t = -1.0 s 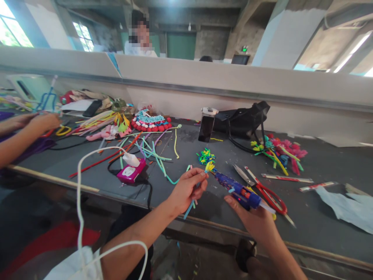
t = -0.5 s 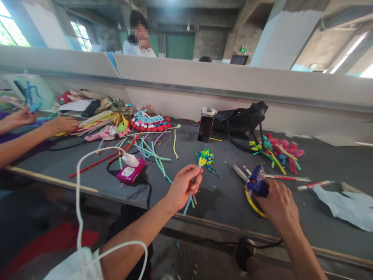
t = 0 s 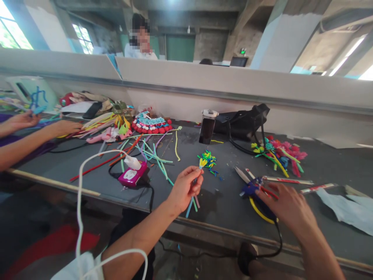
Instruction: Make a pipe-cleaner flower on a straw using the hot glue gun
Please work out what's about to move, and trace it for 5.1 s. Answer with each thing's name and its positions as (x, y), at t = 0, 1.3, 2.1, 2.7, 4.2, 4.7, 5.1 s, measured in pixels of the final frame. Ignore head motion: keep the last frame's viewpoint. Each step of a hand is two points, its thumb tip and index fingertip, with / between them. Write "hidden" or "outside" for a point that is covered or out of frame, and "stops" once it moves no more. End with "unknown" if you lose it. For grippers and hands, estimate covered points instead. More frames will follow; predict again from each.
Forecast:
blue hot glue gun: (254, 191) (266, 201) stops
yellow pipe-cleaner flower on a blue straw: (200, 167) (201, 168) (199, 167) (202, 170) (213, 181) stops
left hand: (201, 170)/(202, 173) (203, 171)/(202, 174) (208, 173)/(201, 179) (210, 177)/(205, 181) (214, 181)/(211, 188) (213, 181)/(211, 188) (213, 180)/(209, 185)
right hand: (257, 189)/(264, 185) (213, 177)/(213, 176) (218, 181)/(219, 179) (223, 180)/(220, 181) (221, 182)/(221, 184) (221, 181)/(221, 182) (224, 182)/(224, 179)

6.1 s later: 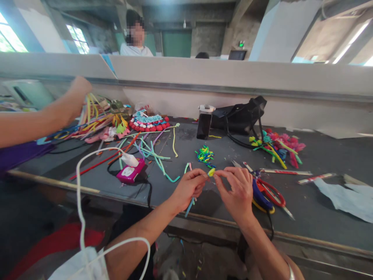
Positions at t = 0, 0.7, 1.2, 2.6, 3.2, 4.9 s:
blue hot glue gun: (258, 192) (258, 192) (251, 184) (229, 185) (229, 186) (256, 184)
yellow pipe-cleaner flower on a blue straw: (208, 175) (203, 171) (200, 168) (201, 169) (201, 169) (192, 162)
left hand: (210, 177)/(205, 181) (204, 171)/(204, 178) (202, 168)/(202, 174) (202, 170)/(202, 175) (202, 170)/(203, 175) (194, 163)/(194, 168)
right hand: (217, 175)/(216, 175) (242, 172)/(241, 170) (256, 185)/(262, 181) (222, 191)/(218, 193) (222, 191)/(221, 196) (254, 178)/(260, 176)

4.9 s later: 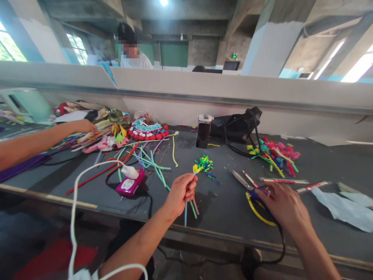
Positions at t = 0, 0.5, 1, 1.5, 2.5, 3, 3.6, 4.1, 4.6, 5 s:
blue hot glue gun: (258, 195) (265, 201) stops
yellow pipe-cleaner flower on a blue straw: (195, 173) (191, 173) (197, 174) (200, 179) (209, 185) (210, 187) (212, 189) (212, 190) (210, 187) (209, 185)
short yellow pipe-cleaner piece: hidden hidden (206, 179) (209, 181) (215, 188) (215, 187) hidden hidden hidden hidden
left hand: (196, 175)/(197, 180) (193, 174)/(194, 179) (200, 175)/(201, 180) (210, 185)/(205, 189) (209, 188)/(213, 195) (211, 189)/(213, 199) (211, 192)/(212, 202) (211, 193)/(207, 203) (209, 189)/(210, 195) (210, 187)/(208, 189)
right hand: (256, 189)/(260, 185) (203, 167)/(200, 167) (209, 182)/(207, 182) (209, 191)/(207, 193) (222, 190)/(220, 191) (221, 189)/(218, 189) unknown

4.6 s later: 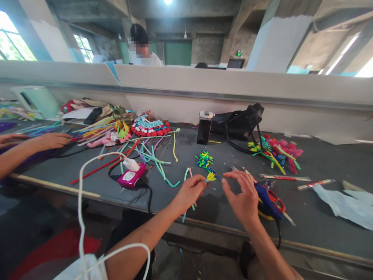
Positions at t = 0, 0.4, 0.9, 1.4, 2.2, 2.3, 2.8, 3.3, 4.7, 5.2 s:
yellow pipe-cleaner flower on a blue straw: (207, 180) (206, 178) (208, 180) (206, 177) (200, 172) (201, 173) (209, 181) (209, 183) (192, 165) (192, 167)
left hand: (207, 182)/(207, 187) (207, 180)/(205, 182) (209, 183)/(207, 185) (207, 181)/(206, 185) (201, 173)/(202, 179) (201, 174)/(203, 180) (207, 183)/(208, 188) (208, 185)/(210, 190) (194, 168)/(195, 171) (200, 170)/(200, 173)
right hand: (225, 180)/(225, 177) (227, 181)/(226, 180) (215, 182)/(215, 179) (231, 179)/(230, 181) (224, 195)/(223, 191) (225, 192)/(225, 188) (217, 185)/(215, 182) (218, 184)/(216, 186) (206, 154)/(205, 156) (208, 173)/(205, 175)

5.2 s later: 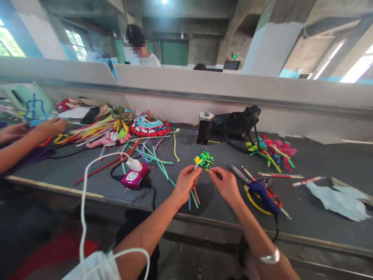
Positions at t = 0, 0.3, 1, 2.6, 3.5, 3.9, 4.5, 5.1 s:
blue hot glue gun: (262, 193) (262, 193) (262, 193) (267, 182) (226, 192) stops
yellow pipe-cleaner flower on a blue straw: (196, 166) (202, 170) (204, 172) stops
short yellow pipe-cleaner piece: (207, 170) (209, 173) (216, 182) (208, 181) stops
left hand: (204, 169)/(203, 172) (209, 177)/(208, 180) (213, 179)/(211, 183) (207, 177)/(206, 182) (207, 179)/(203, 187) stops
right hand: (211, 171)/(208, 174) (209, 181)/(206, 184) (219, 184)/(217, 187) (259, 189)/(260, 183) (224, 202)/(222, 199) (225, 201)/(223, 199) stops

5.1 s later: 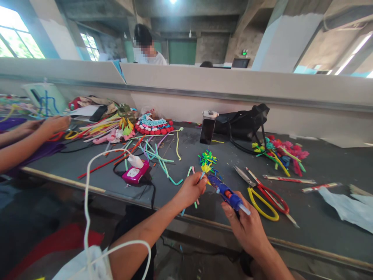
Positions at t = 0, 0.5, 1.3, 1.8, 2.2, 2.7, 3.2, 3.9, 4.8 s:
blue hot glue gun: (228, 194) (252, 186) (263, 194) stops
yellow pipe-cleaner flower on a blue straw: (203, 173) (201, 171) (204, 174) (209, 179) (213, 181) (214, 183) (214, 183) (214, 182) (208, 175)
short yellow pipe-cleaner piece: (209, 184) (208, 181) (212, 185) (221, 182) (217, 184) (219, 184) hidden hidden hidden
left hand: (207, 180)/(204, 185) (207, 177)/(206, 182) (212, 179)/(209, 186) (208, 179)/(211, 185) (212, 181)/(211, 187) (214, 182)/(212, 189) (213, 185)/(212, 190) (215, 182)/(211, 188) (209, 175)/(209, 182)
right hand: (225, 205)/(224, 203) (249, 193)/(255, 184) (215, 190)/(213, 188) (226, 185)/(225, 187) (223, 186)/(221, 189) (224, 186)/(222, 190) (224, 186)/(223, 191) (225, 185)/(224, 186) (259, 190)/(260, 192)

